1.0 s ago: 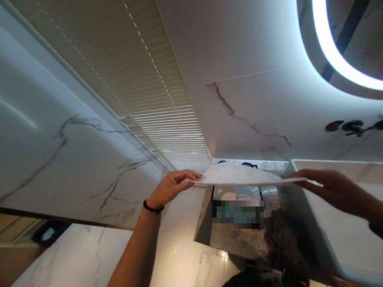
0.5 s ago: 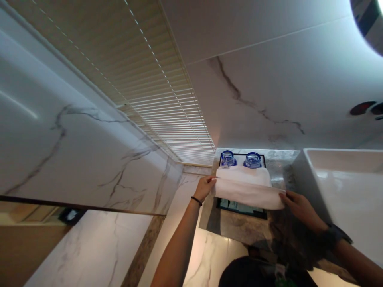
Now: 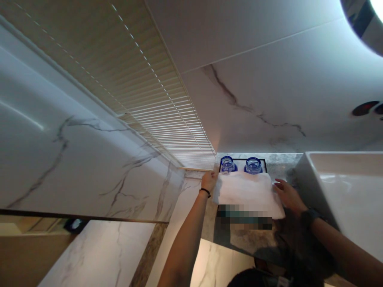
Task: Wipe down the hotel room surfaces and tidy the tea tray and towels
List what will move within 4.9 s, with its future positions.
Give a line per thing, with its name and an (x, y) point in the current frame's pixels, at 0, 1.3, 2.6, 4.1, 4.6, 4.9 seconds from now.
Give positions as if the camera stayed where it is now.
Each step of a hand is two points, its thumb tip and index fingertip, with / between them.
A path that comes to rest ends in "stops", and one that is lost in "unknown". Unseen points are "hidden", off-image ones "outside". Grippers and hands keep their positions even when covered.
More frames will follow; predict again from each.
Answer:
white hand towel: (247, 194) (252, 203) (260, 197) (261, 191) stops
left hand: (216, 177)/(216, 177) (221, 193)/(225, 186) (261, 227)/(259, 211) (254, 180)/(251, 177) (248, 178)/(247, 172) (226, 186)/(230, 178)
right hand: (274, 186)/(275, 180) (275, 199)/(272, 193) (263, 204)/(260, 208) (271, 198)/(269, 200) (271, 198)/(268, 199) (271, 196)/(269, 191)

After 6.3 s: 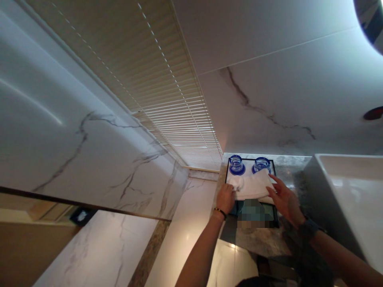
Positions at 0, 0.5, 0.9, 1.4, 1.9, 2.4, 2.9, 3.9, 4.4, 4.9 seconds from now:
white hand towel: (250, 186) (246, 186) (246, 188) (242, 166) (258, 173) (250, 199) (250, 196) (251, 195) (250, 201) (252, 206)
left hand: (232, 192)/(234, 191) (229, 195)/(229, 185) (218, 178)/(220, 178) (202, 157)/(201, 156) (193, 178)/(194, 176) (217, 201)/(218, 200) (217, 197)/(219, 195) unknown
right hand: (268, 188)/(269, 177) (267, 194)/(264, 185) (269, 174)/(265, 174) (283, 134)/(279, 138) (312, 170)/(298, 167) (283, 206)/(279, 207) (275, 197)/(273, 194) (266, 181)/(267, 176) (279, 192)/(276, 193) (276, 204)/(271, 198)

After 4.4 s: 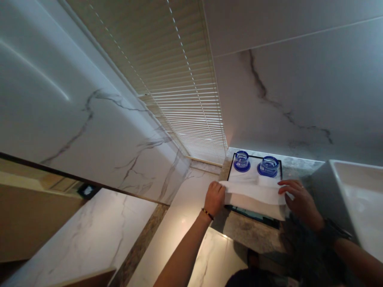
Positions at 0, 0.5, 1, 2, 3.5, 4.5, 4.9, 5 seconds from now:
white hand towel: (253, 199) (253, 204) (254, 203) (253, 187) (254, 186) (240, 190) stops
left hand: (224, 191)/(227, 192) (225, 195)/(230, 184) (222, 192)/(226, 189) (226, 181)/(229, 180) unknown
right hand: (285, 194)/(280, 194) (279, 205)/(274, 198) (285, 212)/(281, 209) (280, 177)/(276, 181) (284, 192)/(288, 199) (237, 207)/(235, 209) unknown

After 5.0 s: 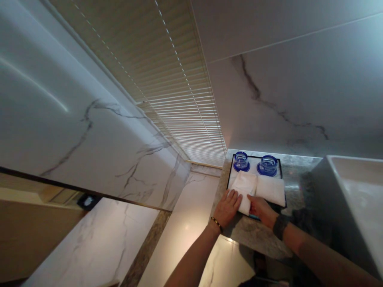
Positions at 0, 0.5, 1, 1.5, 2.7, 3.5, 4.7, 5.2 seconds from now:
white hand towel: (242, 191) (243, 192) (242, 184) stops
blue-tinted glass tumbler: (241, 159) (241, 159) (241, 159) (241, 159) (228, 159) (235, 132) (242, 159) (243, 159)
blue-tinted glass tumbler: (269, 163) (269, 163) (269, 163) (269, 163) (284, 164) (297, 122) (265, 162) (271, 162)
dark grey cleaning cloth: (309, 226) (309, 226) (309, 226) (309, 226) (309, 226) (309, 226) (309, 226) (311, 214)
left hand: (239, 206)/(242, 197) (234, 199)/(240, 194) (236, 177)/(235, 173) (245, 184)/(242, 174) (237, 152)/(233, 155) (221, 137)/(236, 140) (246, 162)/(242, 155) (316, 225)/(308, 213)
right hand: (243, 193)/(241, 200) (253, 198)/(250, 196) (252, 200)/(251, 192) (263, 196)/(260, 186) (283, 166)/(283, 159) (313, 124)/(297, 129) (268, 164)/(266, 156) (312, 186)/(314, 176)

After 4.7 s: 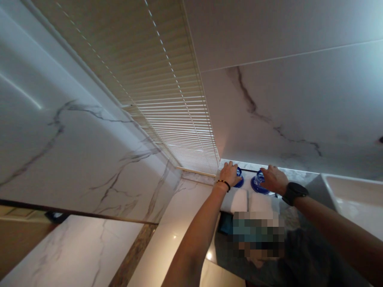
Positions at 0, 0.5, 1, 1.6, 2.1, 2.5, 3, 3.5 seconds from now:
dark grey cleaning cloth: (308, 254) (311, 245) outside (211, 261) outside (196, 221) (213, 209) (210, 215)
black amenity tray with drawer: (249, 202) (249, 202) (249, 202) (249, 202) (249, 202) (252, 205) (259, 202) (257, 202)
left hand: (241, 178)/(237, 170) (318, 261)/(307, 242) outside (215, 271)/(214, 245) outside (194, 227)/(202, 209) (220, 213)/(226, 198) (212, 223)/(222, 207)
right hand: (263, 181)/(262, 173) (312, 214)/(313, 201) (326, 266)/(317, 249) outside outside (277, 237)/(281, 224) (283, 235)/(287, 221) (265, 254)/(255, 242)

